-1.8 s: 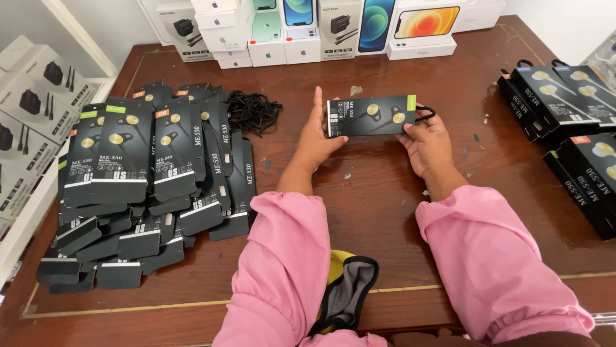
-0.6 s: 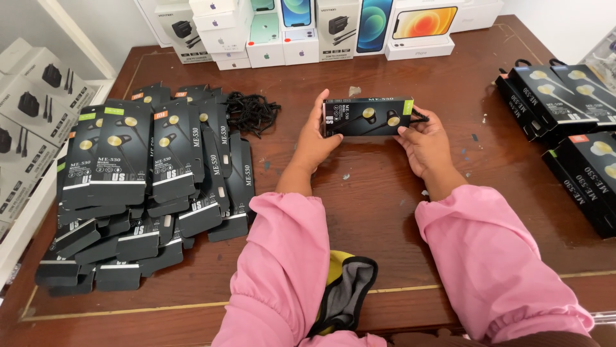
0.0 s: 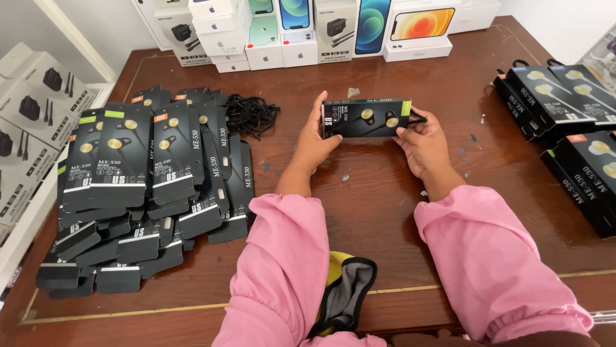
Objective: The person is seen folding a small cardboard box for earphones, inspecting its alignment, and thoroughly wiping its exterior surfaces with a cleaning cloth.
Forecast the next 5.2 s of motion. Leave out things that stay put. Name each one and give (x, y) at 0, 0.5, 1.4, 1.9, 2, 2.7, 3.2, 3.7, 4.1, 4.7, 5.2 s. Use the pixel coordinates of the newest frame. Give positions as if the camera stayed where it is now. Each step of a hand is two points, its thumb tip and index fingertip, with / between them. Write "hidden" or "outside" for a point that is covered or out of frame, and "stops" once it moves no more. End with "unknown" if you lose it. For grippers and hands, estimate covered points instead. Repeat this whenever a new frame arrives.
black earphone box: (366, 119) (371, 113) (372, 113) (377, 113) (378, 112) (383, 121) (383, 118) (391, 117) (388, 114) (375, 113) (376, 117)
short black cord handle: (419, 119) (423, 111) (425, 109) (427, 103) (429, 102) (435, 108) hidden hidden hidden (430, 112) (427, 109)
left hand: (341, 137)/(326, 91) (342, 128)/(327, 92) (332, 117)/(329, 96) (345, 129)/(339, 99) (346, 133)/(342, 104) (351, 134)/(351, 116) (348, 131)/(346, 109) (358, 133)/(355, 107) (349, 124)/(347, 104) (324, 109)/(330, 100) (334, 124)/(327, 101)
right hand: (397, 130)/(409, 109) (405, 122)/(418, 104) (407, 120)/(420, 105) (411, 114)/(428, 107) (410, 112)/(426, 105) (423, 106)/(427, 118) (429, 102)/(422, 114) (436, 100)/(418, 112) (434, 102)/(422, 113) (407, 111)/(420, 103) (411, 120)/(419, 99)

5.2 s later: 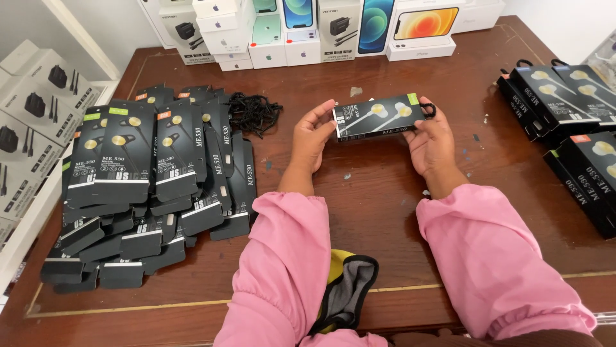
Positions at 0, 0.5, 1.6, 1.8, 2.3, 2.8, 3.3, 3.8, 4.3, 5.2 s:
black earphone box: (378, 118) (378, 123) (374, 114) (379, 105) (373, 98) (357, 107) (344, 108) stops
short black cord handle: (429, 110) (432, 117) (413, 107) (404, 66) (384, 40) (353, 102) hidden hidden hidden (378, 120)
left hand: (336, 124)/(330, 100) (340, 129)/(333, 99) (353, 131)/(351, 112) (361, 134)/(356, 113) (363, 127)/(350, 100) (386, 114)/(337, 73) (373, 127)/(372, 93) (362, 130)/(383, 102) (363, 141)/(388, 112) (369, 130)/(368, 100)
right hand: (414, 121)/(422, 100) (412, 126)/(424, 101) (400, 118)/(410, 95) (390, 122)/(399, 98) (381, 133)/(388, 110) (379, 141)/(384, 122) (379, 133)/(397, 104) (380, 131)/(392, 107) (382, 136)/(390, 108) (393, 121)/(398, 107)

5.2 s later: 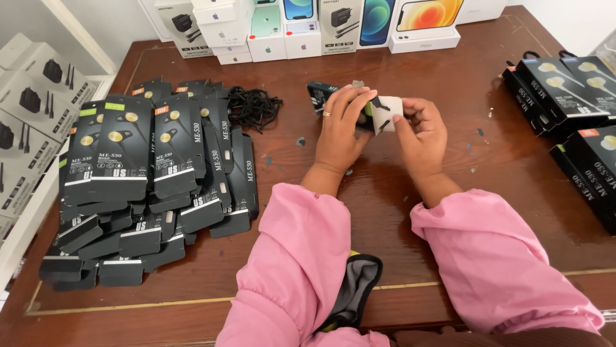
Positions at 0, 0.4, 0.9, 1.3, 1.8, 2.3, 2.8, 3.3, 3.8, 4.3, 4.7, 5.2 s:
black earphone box: (348, 104) (374, 111) (382, 94) (393, 94) (400, 95) (405, 94) (401, 94) (407, 95) (411, 92) (418, 98) (418, 98) (423, 103)
short black cord handle: (384, 114) (385, 109) (389, 92) (396, 94) (391, 92) (389, 89) (384, 92) (381, 93) (380, 95) (381, 97) (374, 96) (373, 100)
left hand: (374, 124)/(374, 93) (389, 123)/(376, 115) (379, 111)/(377, 110) (386, 114)/(386, 108) (387, 112)/(387, 106) (386, 111)/(385, 106) (387, 113)/(382, 114) (390, 113)/(384, 118) (394, 118)/(386, 116) (387, 107)/(390, 109) (380, 104)/(383, 115) (378, 107)/(380, 117)
right hand: (399, 115)/(404, 100) (399, 109)/(395, 113) (383, 114)/(393, 112) (391, 114)/(396, 115) (394, 111)/(399, 116) (397, 109)/(404, 115) (395, 107)/(403, 114) (394, 105)/(407, 113) (395, 104)/(407, 111) (395, 105)/(406, 112) (390, 107)/(400, 111) (391, 109)/(398, 113)

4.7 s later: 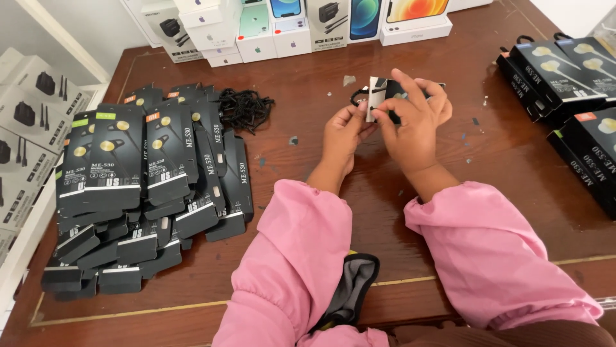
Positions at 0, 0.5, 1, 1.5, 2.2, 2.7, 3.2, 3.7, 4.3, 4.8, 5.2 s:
black earphone box: (402, 95) (408, 100) (411, 90) (399, 88) (394, 84) (401, 87) (401, 88) (408, 89) (416, 89) (405, 86) (398, 88)
short black cord handle: (358, 95) (358, 99) (366, 100) (362, 99) (366, 97) (374, 101) (368, 100) (370, 101) (371, 102) (374, 103) (366, 106)
left hand: (366, 103)/(369, 114) (364, 106)/(367, 116) (379, 112)/(373, 111) (372, 114)/(373, 112) (377, 114)/(378, 110) (382, 115)/(380, 111) (374, 114)/(374, 109) (373, 114)/(373, 110) (377, 117)/(377, 114) (368, 114)/(371, 99) (364, 117)/(362, 110)
right hand: (374, 106)/(384, 109) (375, 107)/(383, 111) (385, 105)/(391, 114) (384, 106)/(392, 110) (382, 107)/(392, 111) (386, 105)/(398, 114) (383, 107)/(394, 114) (385, 108)/(395, 115) (387, 116)/(393, 118) (386, 111)/(395, 115) (369, 125)/(385, 118)

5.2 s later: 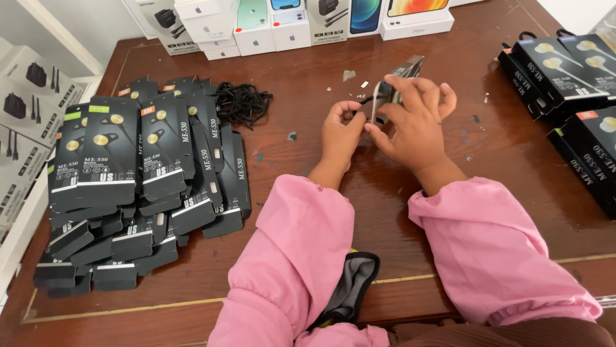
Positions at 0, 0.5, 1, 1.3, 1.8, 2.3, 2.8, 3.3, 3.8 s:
black earphone box: (398, 84) (399, 82) (395, 88) (385, 77) (392, 85) (390, 83) (383, 85) (381, 80) (394, 78)
short black cord handle: (366, 101) (360, 107) (369, 105) (371, 105) (374, 105) (378, 105) hidden hidden hidden
left hand: (364, 113)/(361, 106) (377, 105)/(364, 89) (359, 109)/(363, 101) (370, 108)/(373, 101) (366, 107)/(368, 102) (366, 106)/(368, 97) (366, 108)/(362, 104) (364, 107)/(367, 102) (380, 108)/(370, 100)
right hand: (368, 121)/(385, 114) (372, 122)/(384, 114) (381, 109)/(387, 112) (385, 105)/(392, 109) (384, 111)/(388, 112) (379, 113)/(389, 109) (373, 122)/(382, 116) (379, 114)/(384, 116) (376, 113)/(381, 110)

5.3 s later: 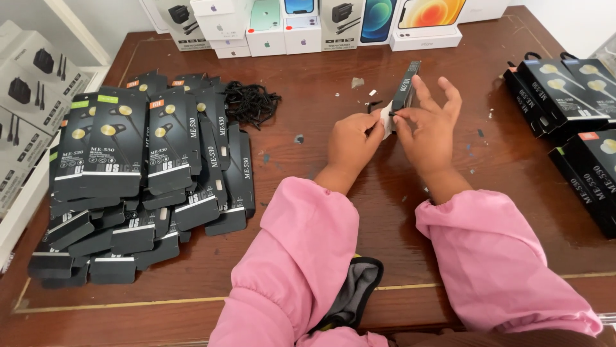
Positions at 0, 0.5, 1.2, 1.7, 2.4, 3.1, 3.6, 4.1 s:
black earphone box: (403, 93) (411, 90) (397, 94) (389, 86) (376, 97) (379, 98) (376, 95) (375, 82)
left hand: (381, 123)/(381, 117) (386, 125)/(388, 119) (372, 117)/(375, 118) (379, 114)/(377, 117) (380, 115)/(379, 112) (385, 115)/(382, 112) (360, 103)/(358, 103) (286, 95)/(260, 77)
right hand: (398, 117)/(398, 115) (395, 116)/(399, 119) (372, 130)/(384, 116) (389, 121)/(389, 114) (391, 116)/(387, 115) (392, 110)/(393, 110) (385, 116)/(388, 117) (400, 108)/(401, 110)

